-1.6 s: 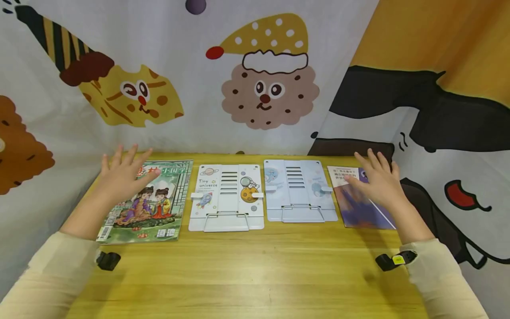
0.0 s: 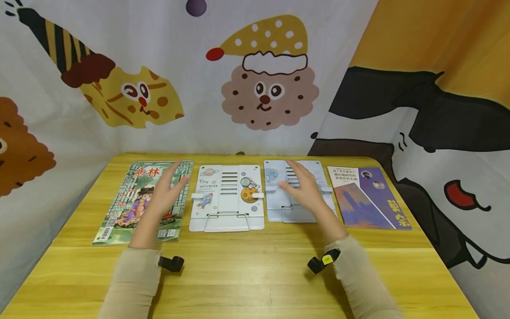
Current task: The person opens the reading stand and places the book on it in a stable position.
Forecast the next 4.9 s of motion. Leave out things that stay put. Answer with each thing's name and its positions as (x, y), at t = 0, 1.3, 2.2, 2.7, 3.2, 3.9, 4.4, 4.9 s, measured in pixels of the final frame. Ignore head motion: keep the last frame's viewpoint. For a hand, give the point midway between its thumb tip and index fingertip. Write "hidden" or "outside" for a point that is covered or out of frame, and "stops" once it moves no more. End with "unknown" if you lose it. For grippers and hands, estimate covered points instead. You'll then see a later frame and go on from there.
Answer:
left hand: (184, 167) (203, 173) (209, 209) (210, 221) (209, 222) (203, 203) (200, 175) (203, 176)
right hand: (284, 171) (259, 175) (247, 213) (246, 221) (245, 220) (254, 199) (262, 175) (257, 176)

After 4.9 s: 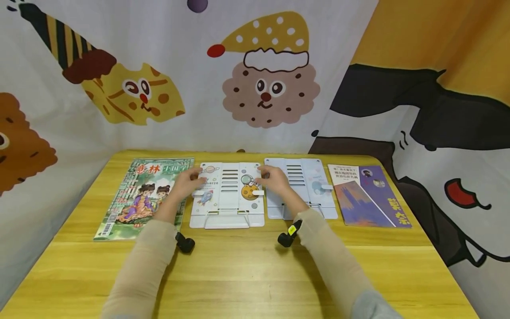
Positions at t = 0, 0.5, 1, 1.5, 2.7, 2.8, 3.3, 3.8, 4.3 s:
white space-themed book stand: (229, 192) (228, 192) (229, 186) (228, 183) (227, 184) (226, 185) (218, 188) (212, 192) (208, 194)
left hand: (204, 173) (204, 173) (202, 168) (198, 163) (195, 156) (196, 154) (197, 148) (205, 144) (204, 151)
right hand: (257, 174) (257, 175) (257, 168) (260, 166) (266, 174) (264, 176) (248, 196) (222, 211) (210, 212)

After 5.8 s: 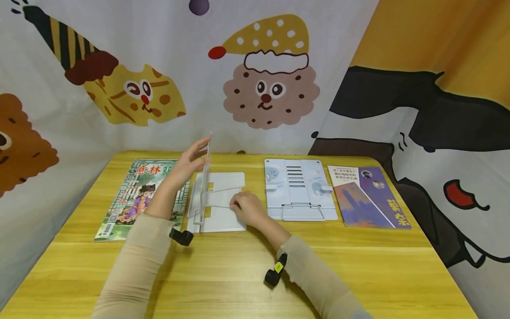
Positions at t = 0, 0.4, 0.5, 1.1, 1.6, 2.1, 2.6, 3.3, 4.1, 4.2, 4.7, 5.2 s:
white space-themed book stand: (207, 194) (206, 195) (207, 195) (213, 192) (217, 192) (218, 190) (217, 190) (222, 187) (225, 186) (226, 184) (226, 177) (226, 175)
left hand: (210, 148) (209, 147) (210, 148) (228, 151) (235, 153) (229, 136) (235, 139) (221, 143) (202, 151) (201, 152) (199, 149) (198, 148)
right hand: (232, 208) (233, 206) (234, 205) (234, 205) (235, 204) (238, 193) (226, 197) (251, 189) (261, 167) (261, 164) (260, 152) (259, 150)

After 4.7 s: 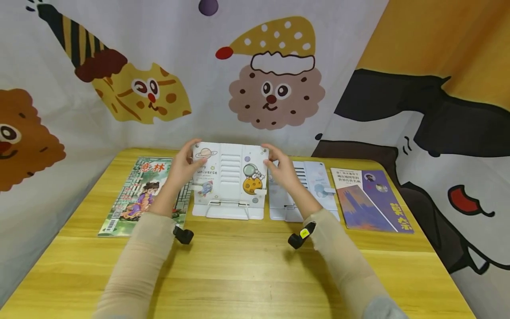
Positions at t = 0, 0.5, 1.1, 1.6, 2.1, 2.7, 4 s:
green illustrated magazine: (147, 194) (147, 194) (147, 194) (147, 194) (147, 194) (148, 195) (137, 189)
left hand: (204, 148) (203, 147) (178, 158) (143, 174) (123, 188) (129, 196) (106, 198)
right hand: (264, 152) (263, 150) (243, 164) (206, 196) (185, 212) (179, 216) (174, 215)

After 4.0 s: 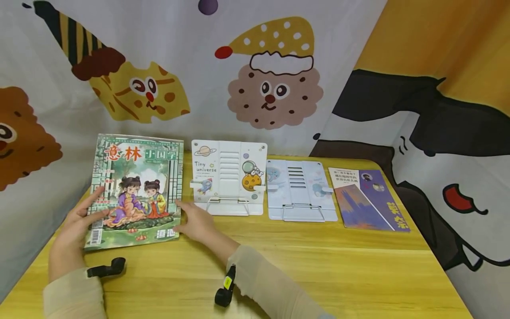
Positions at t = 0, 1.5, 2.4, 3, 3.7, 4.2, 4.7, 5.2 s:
green illustrated magazine: (136, 189) (184, 153) (231, 119) (232, 124) (228, 142) (227, 157) (228, 166) (228, 165)
left hand: (103, 197) (141, 164) (191, 120) (195, 124) (192, 139) (192, 155) (194, 161) (196, 159)
right hand: (173, 215) (227, 178) (269, 132) (268, 136) (260, 149) (260, 162) (259, 170) (269, 169)

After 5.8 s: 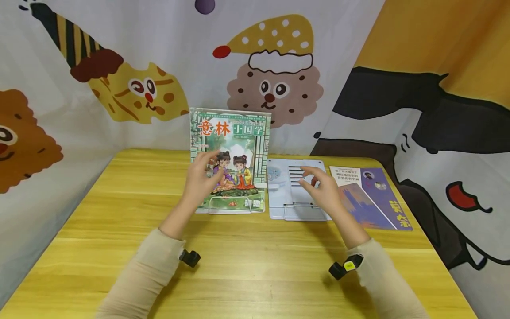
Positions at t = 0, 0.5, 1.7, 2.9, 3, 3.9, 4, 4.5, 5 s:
light blue book stand: (299, 188) (299, 188) (300, 188) (300, 190) (300, 190) (303, 190) (303, 190) (306, 189) (309, 187)
left hand: (223, 161) (269, 188) (287, 215) (288, 190) (289, 188) stops
right hand: (301, 174) (321, 193) (323, 211) (335, 193) (335, 190) (330, 185) (330, 186) (332, 185) (336, 183)

